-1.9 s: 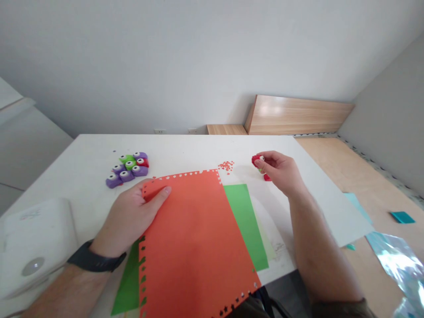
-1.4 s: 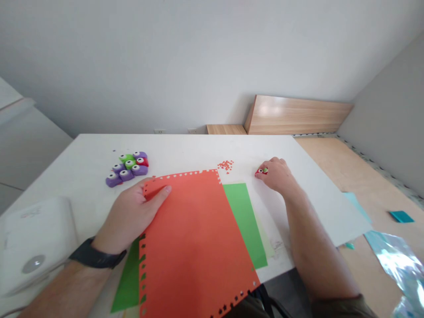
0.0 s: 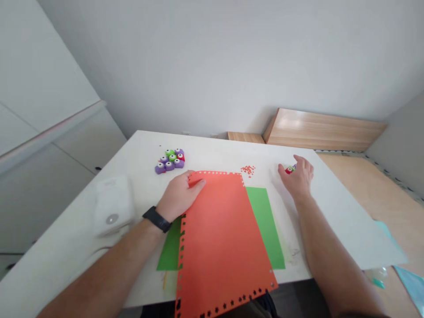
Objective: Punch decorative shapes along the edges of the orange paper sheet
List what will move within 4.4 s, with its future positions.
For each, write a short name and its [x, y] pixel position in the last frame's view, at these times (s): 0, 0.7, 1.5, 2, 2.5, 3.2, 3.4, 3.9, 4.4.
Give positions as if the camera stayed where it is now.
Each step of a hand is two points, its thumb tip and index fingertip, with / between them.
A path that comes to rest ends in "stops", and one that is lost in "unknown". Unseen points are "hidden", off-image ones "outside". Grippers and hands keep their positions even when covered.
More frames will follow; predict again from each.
orange paper sheet: [221, 232] [226, 240] [224, 235] [223, 228] [224, 220] stops
purple craft punch: [179, 163] [178, 163] [236, 161] [257, 179] stops
right hand: [282, 166]/[295, 156] [180, 167]/[179, 160] [235, 163]/[237, 156] [257, 179]/[254, 175] stops

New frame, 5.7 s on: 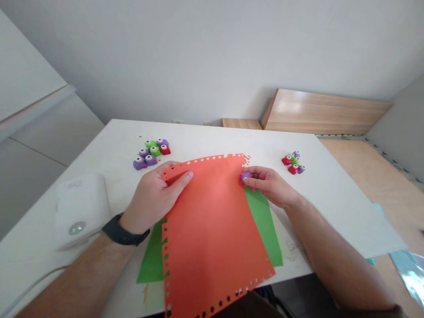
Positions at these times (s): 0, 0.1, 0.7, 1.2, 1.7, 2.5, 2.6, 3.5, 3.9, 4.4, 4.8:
right hand: [245, 181]/[241, 174] [244, 182]/[241, 174] [243, 182]/[241, 175] [245, 181]/[241, 176] [245, 181]/[241, 174] [243, 182]/[242, 176] [242, 181]/[242, 176] [250, 174]/[247, 171] stops

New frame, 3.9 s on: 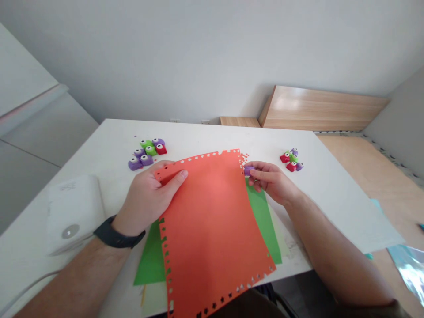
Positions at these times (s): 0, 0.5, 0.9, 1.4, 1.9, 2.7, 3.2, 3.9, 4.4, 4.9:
purple craft punch: [248, 170] [246, 174] [246, 174] [246, 175] [246, 175] [246, 175] [245, 177] [245, 177] stops
right hand: [249, 172]/[245, 170] [247, 174]/[243, 173] [247, 174]/[243, 172] [246, 176]/[242, 172] [246, 175]/[243, 172] [246, 176]/[243, 172] [245, 177]/[242, 174] [244, 176]/[241, 175] [241, 184]/[238, 179] [240, 182]/[237, 179]

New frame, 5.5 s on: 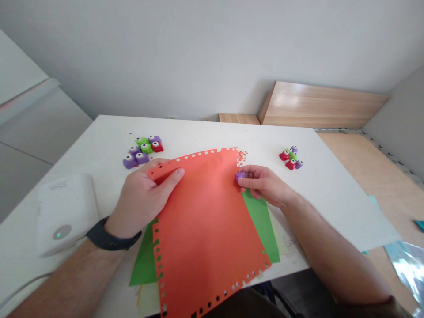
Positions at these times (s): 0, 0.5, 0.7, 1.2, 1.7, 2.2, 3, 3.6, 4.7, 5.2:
purple craft punch: [240, 178] [239, 177] [239, 177] [240, 177] [239, 177] [240, 177] [242, 174] [263, 155] [262, 156] [270, 159]
right hand: [238, 182]/[236, 179] [237, 181]/[236, 178] [237, 180]/[236, 178] [236, 181]/[236, 178] [237, 182]/[236, 178] [236, 181]/[237, 176] [240, 177]/[238, 171] [258, 160]/[260, 150] [258, 161]/[260, 150] [268, 162]/[270, 158]

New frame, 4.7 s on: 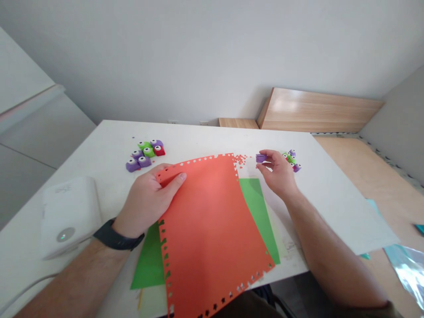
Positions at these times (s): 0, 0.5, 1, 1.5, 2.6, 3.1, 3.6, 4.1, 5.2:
orange paper sheet: [207, 221] [208, 223] [209, 227] [210, 236] [215, 243] [212, 237] [212, 228] [212, 224] [207, 216]
purple craft punch: [261, 159] [270, 163] [273, 164] hidden [273, 164] stops
red craft punch: [160, 151] [160, 151] [160, 151] [160, 151] [166, 148] [228, 159] [247, 172] [246, 173] [242, 177]
left hand: [186, 174]/[182, 176] [185, 176]/[183, 176] [185, 176]/[183, 176] [185, 177]/[184, 176] [183, 182]/[186, 183] [182, 179]/[184, 180] [187, 176]/[185, 177] [186, 175]/[183, 176] [179, 171]/[181, 168]
right hand: [258, 164]/[259, 153] [267, 165]/[269, 161] [270, 164]/[273, 158] [254, 158]/[257, 149] [165, 149]/[170, 145] [227, 156]/[226, 159] [248, 162]/[244, 169] [244, 170]/[243, 169] [241, 178]/[237, 175]

